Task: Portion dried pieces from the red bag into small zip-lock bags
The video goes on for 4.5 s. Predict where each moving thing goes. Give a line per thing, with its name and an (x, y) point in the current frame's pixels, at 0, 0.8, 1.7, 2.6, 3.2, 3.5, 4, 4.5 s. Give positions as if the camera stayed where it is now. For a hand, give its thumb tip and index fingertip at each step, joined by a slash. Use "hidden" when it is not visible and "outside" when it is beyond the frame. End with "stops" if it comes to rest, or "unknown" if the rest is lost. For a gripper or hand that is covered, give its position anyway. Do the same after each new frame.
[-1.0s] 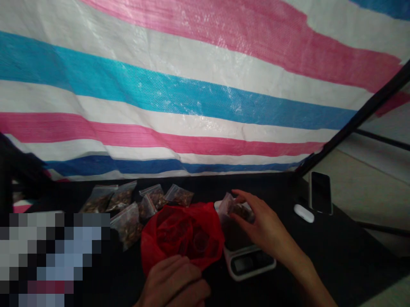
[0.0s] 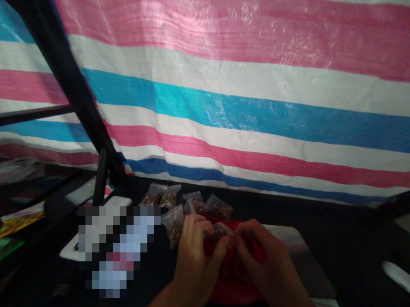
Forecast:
small zip-lock bag: (222, 233) (225, 234) (229, 235) (229, 227) (224, 234) (224, 242) (237, 253) (233, 249)
left hand: (219, 234)/(215, 241) (228, 229)/(225, 246) (234, 236)/(232, 251) (225, 224)/(221, 238) (222, 252)/(229, 228) (220, 267)/(230, 234) (241, 265)/(246, 240) (231, 260)/(242, 239)
right hand: (236, 238)/(233, 244) (231, 247)/(229, 242) (233, 242)/(231, 252) (233, 259)/(230, 269) (246, 270)/(235, 256) (252, 279)/(238, 260) (257, 217)/(253, 205) (237, 262)/(228, 246)

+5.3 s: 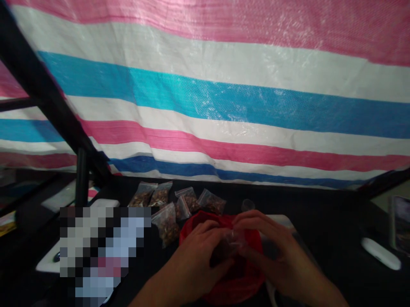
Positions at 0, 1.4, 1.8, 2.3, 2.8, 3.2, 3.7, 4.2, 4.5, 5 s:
small zip-lock bag: (231, 243) (272, 204) stops
small zip-lock bag: (212, 202) (212, 202) (209, 198) (216, 216) (217, 217) (214, 219) (213, 221) (217, 220) (229, 232) (227, 245)
left hand: (229, 262)/(238, 242) (198, 227)/(211, 211) (196, 237)/(205, 238) (208, 216)/(211, 226) (216, 226)/(216, 234) (213, 228)/(219, 234) (217, 225)/(217, 239) (205, 233)/(205, 245) (211, 256)/(222, 261) (226, 267)/(230, 236)
right hand: (240, 247)/(232, 234) (281, 197)/(278, 190) (211, 203)/(211, 192) (226, 217)/(218, 207) (219, 224)/(217, 229) (217, 225)/(213, 230) (220, 228)/(214, 233) (233, 219)/(228, 219) (231, 220)/(230, 197) (227, 260)/(217, 214)

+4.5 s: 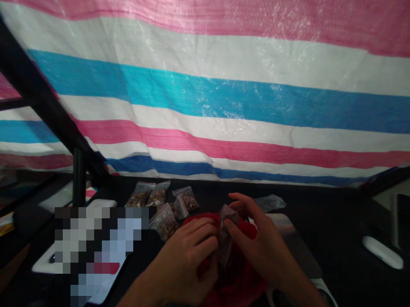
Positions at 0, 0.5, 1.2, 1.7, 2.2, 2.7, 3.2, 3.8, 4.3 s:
small zip-lock bag: (226, 232) (222, 242) (223, 219) (218, 200) stops
small zip-lock bag: (187, 199) (187, 199) (187, 199) (187, 199) (187, 199) (194, 205) (202, 201) (209, 219) (205, 219)
left hand: (207, 256)/(218, 261) (222, 267)/(228, 236) (210, 236)/(216, 218) (184, 204)/(185, 201) (187, 209)/(188, 200) (190, 207)/(193, 206) (188, 201)/(199, 197) (210, 227)/(211, 233) (208, 225)/(211, 237)
right hand: (228, 219)/(227, 196) (223, 260)/(213, 213) (241, 213)/(235, 212) (239, 215)/(231, 205) (212, 244)/(205, 218) (214, 230)/(214, 211) (218, 227)/(211, 210) (216, 224)/(218, 235) (215, 231)/(210, 236)

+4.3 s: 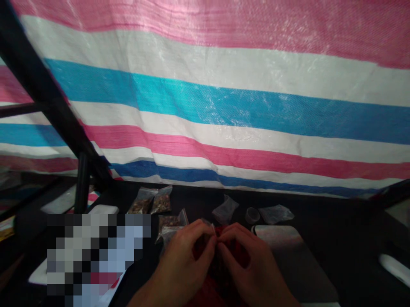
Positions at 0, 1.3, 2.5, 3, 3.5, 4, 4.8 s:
small zip-lock bag: (211, 230) (216, 241) (228, 251) (237, 206) (239, 202) stops
small zip-lock bag: (168, 238) (168, 238) (168, 238) (176, 243) (184, 247) (191, 251) (197, 223)
red plastic bag of dried pieces: (220, 273) (220, 273) (220, 273) (220, 273) (225, 270) (228, 277) (228, 277)
left hand: (213, 236)/(217, 250) (216, 226)/(210, 230) (233, 266)/(237, 235) (197, 225)/(189, 222) (203, 237)/(214, 231) (195, 262)/(207, 252) (186, 228)/(197, 224)
right hand: (220, 243)/(216, 250) (233, 260)/(225, 273) (244, 243)/(238, 243) (254, 208)/(256, 203) (246, 235)/(231, 231) (251, 227)/(245, 211) (237, 251)/(225, 237)

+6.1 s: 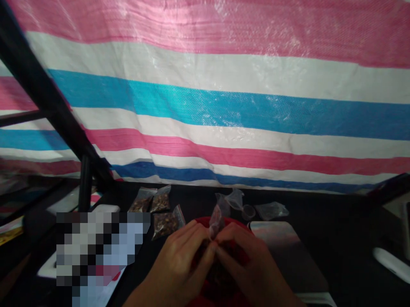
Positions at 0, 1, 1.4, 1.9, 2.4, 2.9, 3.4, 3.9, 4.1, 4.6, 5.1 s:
small zip-lock bag: (216, 224) (223, 228) (218, 239) (218, 251) (188, 203) stops
small zip-lock bag: (168, 223) (168, 223) (168, 223) (168, 223) (172, 222) (174, 221) (204, 241) (212, 224) (217, 226) (216, 225) (219, 231)
left hand: (212, 243)/(214, 253) (214, 254)/(223, 246) (221, 272)/(223, 231) (224, 273)/(228, 238) (189, 209)/(186, 198) (175, 221)/(175, 212) (196, 229)/(207, 221) (214, 242)/(210, 253) (213, 236)/(216, 245) (216, 240)/(218, 242) (207, 245)/(214, 261)
right hand: (215, 248)/(215, 254) (227, 230)/(229, 203) (222, 251)/(221, 213) (223, 251)/(224, 221) (241, 223)/(237, 212) (238, 226)/(227, 224) (221, 241)/(217, 237) (217, 242)/(216, 250) (212, 246)/(214, 254) (219, 241)/(215, 248) (236, 237)/(240, 252)

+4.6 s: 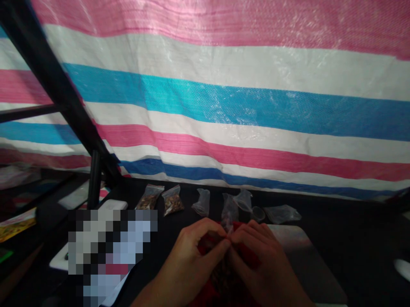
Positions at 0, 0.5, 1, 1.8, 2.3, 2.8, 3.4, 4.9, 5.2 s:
small zip-lock bag: (227, 225) (232, 232) (246, 239) (214, 216) (205, 200) (218, 200) stops
small zip-lock bag: (172, 200) (172, 200) (172, 200) (172, 200) (172, 200) (178, 202) (216, 212) (243, 239) (236, 248)
left hand: (227, 240)/(230, 244) (219, 246)/(227, 263) (221, 282)/(234, 254) (222, 231)/(219, 220) (198, 201)/(197, 198) (186, 201)/(184, 188) (201, 204)/(211, 200) (226, 268)/(237, 241) (245, 279)/(240, 234)
right hand: (230, 242)/(226, 249) (250, 239)/(255, 256) (241, 241)/(242, 212) (252, 246)/(247, 232) (258, 240)/(248, 229) (250, 248)/(236, 239) (246, 230)/(238, 216) (244, 234)/(244, 211) (239, 254)/(234, 221)

